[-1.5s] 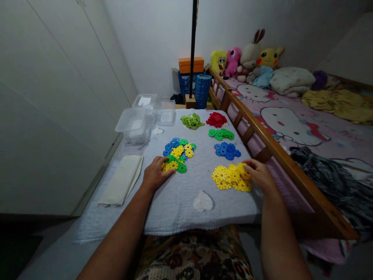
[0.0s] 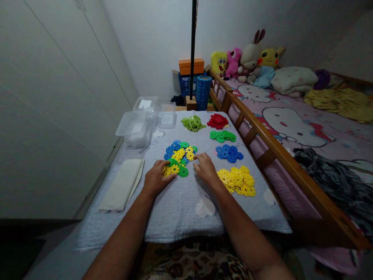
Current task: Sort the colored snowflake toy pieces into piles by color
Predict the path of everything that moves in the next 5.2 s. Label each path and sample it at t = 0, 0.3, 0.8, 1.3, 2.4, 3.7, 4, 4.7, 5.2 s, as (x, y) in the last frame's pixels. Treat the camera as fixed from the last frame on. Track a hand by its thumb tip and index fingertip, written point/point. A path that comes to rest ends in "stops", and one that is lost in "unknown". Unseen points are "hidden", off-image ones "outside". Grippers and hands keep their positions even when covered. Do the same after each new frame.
yellow snowflake piece: (190, 156) (190, 154) (191, 155) (243, 171) (244, 170) (244, 170) (244, 170) hidden hidden
green snowflake piece: (184, 172) (184, 172) (184, 172) (184, 172) (184, 172) (196, 159) (197, 159) (218, 132) (219, 132)
left hand: (176, 173)/(171, 164) (176, 174)/(171, 163) (176, 175)/(171, 163) (176, 175)/(171, 163) (180, 177)/(169, 156) (183, 178)/(175, 150) (180, 173)/(171, 147) (187, 168)/(177, 149) (186, 167)/(177, 149)
right hand: (195, 164)/(191, 159) (190, 158)/(188, 151) (196, 156)/(194, 156) (244, 171)/(243, 169) (216, 169)/(214, 168) (197, 163)/(192, 157) (197, 162)/(194, 157) (219, 134)/(218, 133) (219, 133)/(218, 132)

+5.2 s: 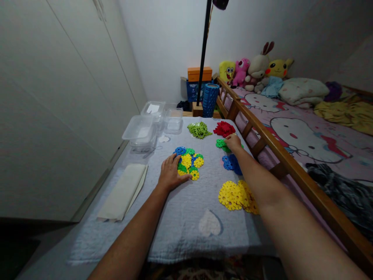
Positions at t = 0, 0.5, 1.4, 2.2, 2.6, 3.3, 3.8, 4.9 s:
yellow snowflake piece: hidden hidden (188, 161) (233, 168) (252, 192) (252, 186) (253, 187) hidden
yellow snowflake piece: (195, 175) (195, 175) (195, 175) (195, 175) (195, 175) (195, 175) (195, 175) (236, 184)
left hand: (190, 176)/(182, 156) (190, 176)/(182, 157) (189, 180)/(181, 155) (183, 180)/(178, 160) (183, 179)/(178, 161) (183, 179)/(178, 162) (182, 178)/(177, 161) (182, 176)/(177, 161)
right hand: (226, 142)/(224, 141) (229, 141)/(226, 140) (188, 165)/(188, 158) (232, 167)/(231, 164) (252, 192)/(250, 186) (252, 191)/(250, 187) (205, 180)/(203, 176) (235, 183)/(234, 181)

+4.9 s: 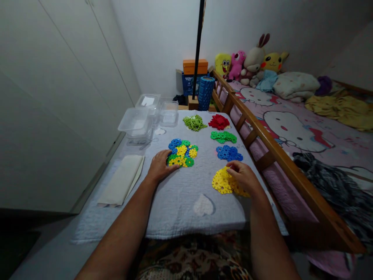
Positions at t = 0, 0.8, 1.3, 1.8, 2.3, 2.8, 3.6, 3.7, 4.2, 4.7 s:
yellow snowflake piece: (228, 170) (233, 175) (236, 175) (236, 175) hidden hidden hidden hidden hidden hidden
green snowflake piece: (190, 162) (190, 162) (190, 162) (191, 161) (223, 137) (230, 136) (233, 139) stops
yellow snowflake piece: (193, 152) (193, 152) (193, 152) (193, 152) (193, 152) (193, 152) (193, 152) (193, 152) (193, 153) (207, 152)
right hand: (227, 170)/(226, 168) (231, 175)/(229, 174) (196, 166)/(194, 163) (191, 164)/(191, 159) (221, 138)/(222, 137) (231, 136)/(231, 134) (211, 142)/(210, 141) (202, 149)/(200, 149) (194, 155)/(194, 150) (207, 155)/(208, 156)

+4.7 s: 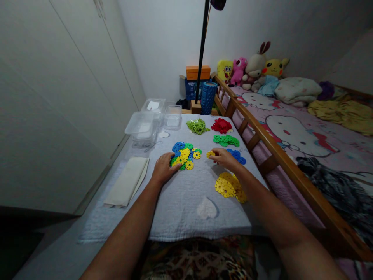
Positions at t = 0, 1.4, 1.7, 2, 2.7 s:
yellow snowflake piece: (210, 155) (238, 179) hidden hidden hidden
right hand: (210, 158)/(211, 159) (238, 181)/(235, 178) (216, 171)/(214, 170) (200, 157)/(197, 153) (205, 156)/(206, 155)

